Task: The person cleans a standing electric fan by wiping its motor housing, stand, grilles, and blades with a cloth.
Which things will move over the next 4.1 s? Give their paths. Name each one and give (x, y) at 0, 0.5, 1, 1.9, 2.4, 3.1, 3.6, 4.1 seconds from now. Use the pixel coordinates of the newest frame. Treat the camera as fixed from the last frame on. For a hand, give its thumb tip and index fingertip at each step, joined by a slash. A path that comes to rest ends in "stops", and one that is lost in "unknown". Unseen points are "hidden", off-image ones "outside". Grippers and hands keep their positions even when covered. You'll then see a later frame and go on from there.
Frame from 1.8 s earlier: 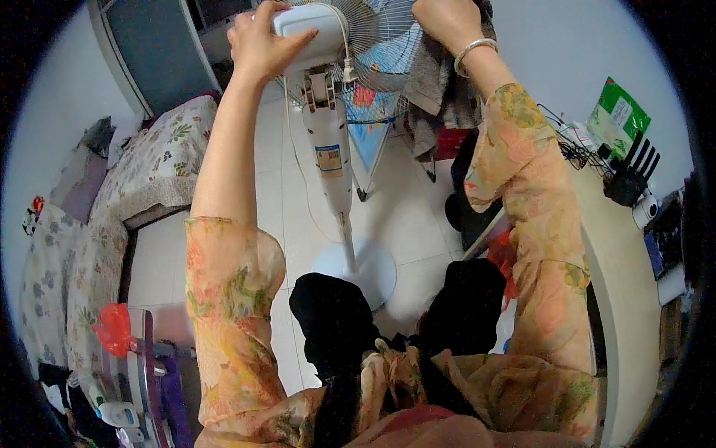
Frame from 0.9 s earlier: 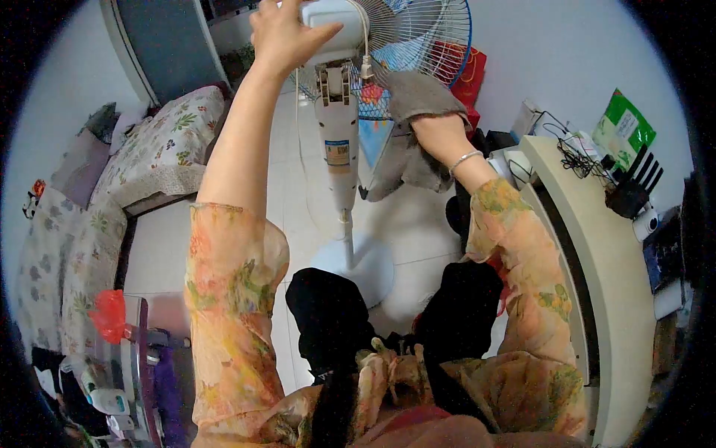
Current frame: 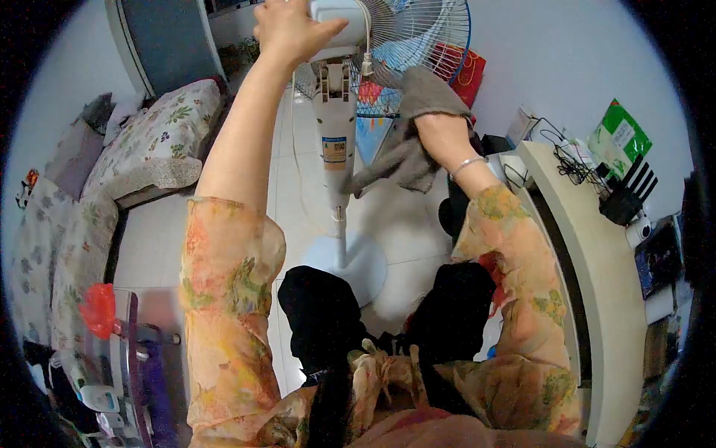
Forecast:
white standing electric fan: (335, 85) (335, 87) (334, 86) (327, 88) (308, 89) (324, 126) (386, 127) (364, 130)
gray cleaning cloth: (418, 121) (430, 100) (414, 101) (423, 211) (437, 212) (435, 192) (473, 192) (455, 194)
left hand: (337, 23)/outside (340, 22)/outside (337, 21)/outside (335, 156)/(300, 130) (345, 195)/(327, 183) (375, 233)/(345, 226) (395, 238)/(370, 222) (319, 148)/(345, 138)
right hand: (419, 109)/(415, 105) (420, 124)/(420, 123) (409, 119)/(405, 115) (443, 195)/(442, 195) (450, 203)/(449, 199) (448, 186)/(443, 183) (472, 188)/(465, 183) (471, 190)/(468, 181)

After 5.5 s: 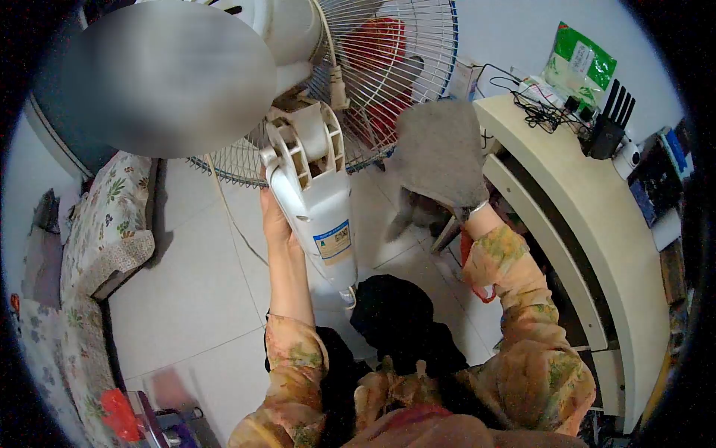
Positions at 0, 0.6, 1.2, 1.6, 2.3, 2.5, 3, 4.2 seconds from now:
white standing electric fan: (310, 146) (310, 145) (302, 147) (301, 147) (301, 151) (300, 151) (300, 149) (255, 169)
gray cleaning cloth: (439, 157) (433, 164) (421, 161) (424, 178) (405, 171) (405, 179) (404, 178) (401, 188)
left hand: (271, 182)/(282, 168) (287, 183)/(282, 167) (289, 187)/(281, 171) (287, 188)/(281, 171) (287, 188)/(280, 170) (286, 190)/(279, 171) (286, 190)/(277, 172) (279, 186)/(287, 170)
right hand: (394, 147)/(388, 116) (387, 157)/(379, 125) (382, 162)/(371, 130) (394, 180)/(384, 150) (386, 189)/(376, 160) (389, 192)/(379, 163) (382, 191)/(373, 161) (376, 182)/(371, 163)

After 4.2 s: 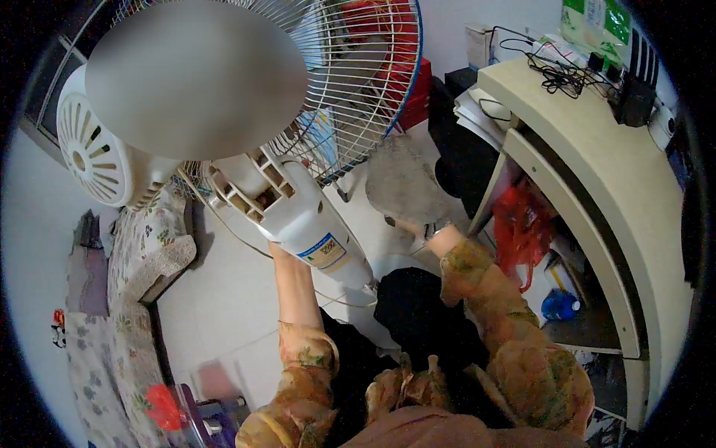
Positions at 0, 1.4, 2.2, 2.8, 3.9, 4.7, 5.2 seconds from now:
white standing electric fan: (252, 185) (264, 175) (266, 171) (259, 177) (264, 168) (243, 181) (245, 178)
gray cleaning cloth: (403, 185) (377, 192) (388, 192) (347, 107) (341, 43) (380, 106) (413, 243)
left hand: (278, 197)/(286, 180) (279, 202)/(276, 184) (281, 198)/(277, 181) (277, 195)/(268, 173) (282, 188)/(269, 168) (276, 198)/(252, 174) (277, 204)/(275, 192)
right hand: (376, 181)/(368, 162) (356, 217)/(350, 201) (364, 216)/(353, 199) (270, 33)/(283, 23) outside (335, 46)/(313, 42) (419, 202)/(404, 187)

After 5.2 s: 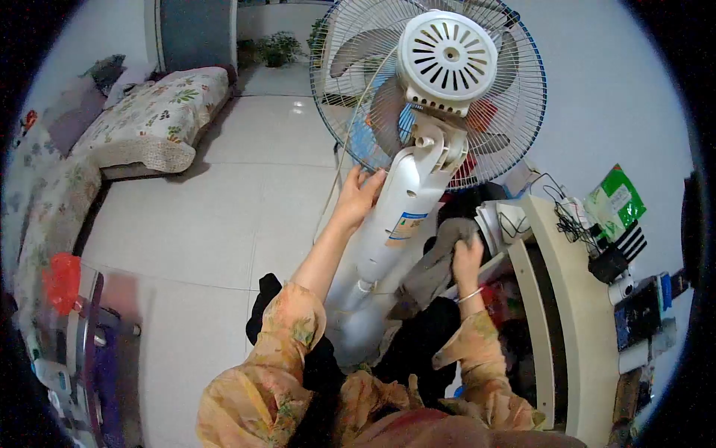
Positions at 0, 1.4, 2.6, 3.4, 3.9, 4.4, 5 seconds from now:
white standing electric fan: (434, 143) (440, 151) (440, 151) (396, 141) (392, 179) (388, 213) (381, 135)
gray cleaning cloth: (436, 267) (412, 289) (432, 286) (387, 294) (384, 297) (382, 300) (384, 278)
cream power cord with plug: (347, 140) (363, 236) (431, 212) (308, 183) (298, 207) (289, 230) (291, 318)
right hand: (458, 241)/(455, 226) (426, 261)/(423, 250) (445, 260)/(442, 253) (376, 305)/(391, 273) unknown

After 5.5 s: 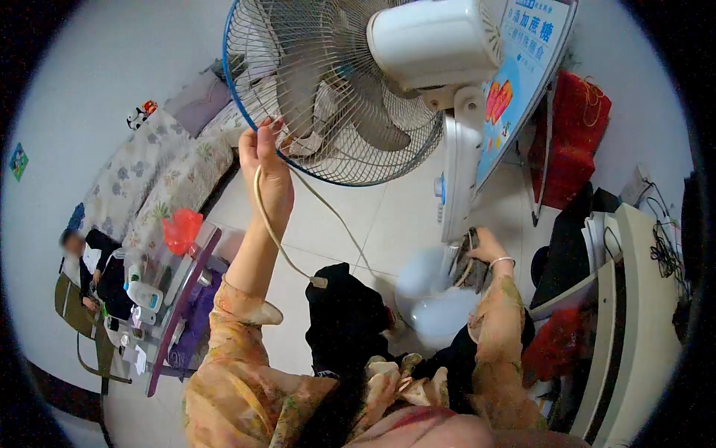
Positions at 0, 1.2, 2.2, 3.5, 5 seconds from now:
white standing electric fan: (442, 103) (415, 98) (430, 102) (374, 99) (318, 64)
gray cleaning cloth: (470, 263) (361, 142) (348, 181) (323, 182) (333, 226)
cream power cord with plug: (280, 244) (272, 236) (277, 247) (298, 251) (286, 269)
left hand: (258, 132)/(266, 121) (281, 116)/(260, 95) (280, 122)/(257, 99) (331, 155)/(253, 109) (325, 162)/(237, 121)
right hand: (468, 253)/(473, 231) (317, 164)/(338, 126) (342, 195)/(322, 167) (318, 158)/(300, 121) (349, 118)/(296, 104)

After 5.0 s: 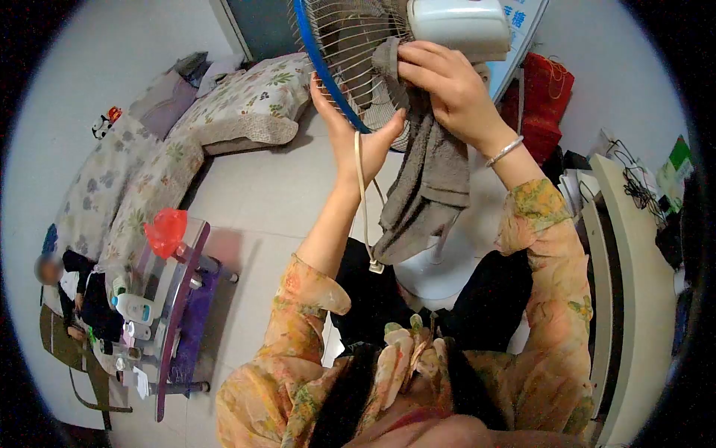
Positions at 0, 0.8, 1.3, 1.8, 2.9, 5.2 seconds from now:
white standing electric fan: (447, 39) (436, 57) (444, 51) (450, 48) (437, 52) (413, 71)
gray cleaning cloth: (423, 162) (438, 132) (439, 137) (433, 119) (450, 108) hidden
left hand: (403, 114)/(314, 74) (406, 117)/(320, 75) (408, 121)/(314, 77) (408, 126)/(318, 84) (411, 128)/(319, 85) unknown
right hand: (433, 80)/(400, 63) (452, 55)/(418, 27) (445, 49)/(408, 28) (393, 29)/outside (431, 9)/outside unknown

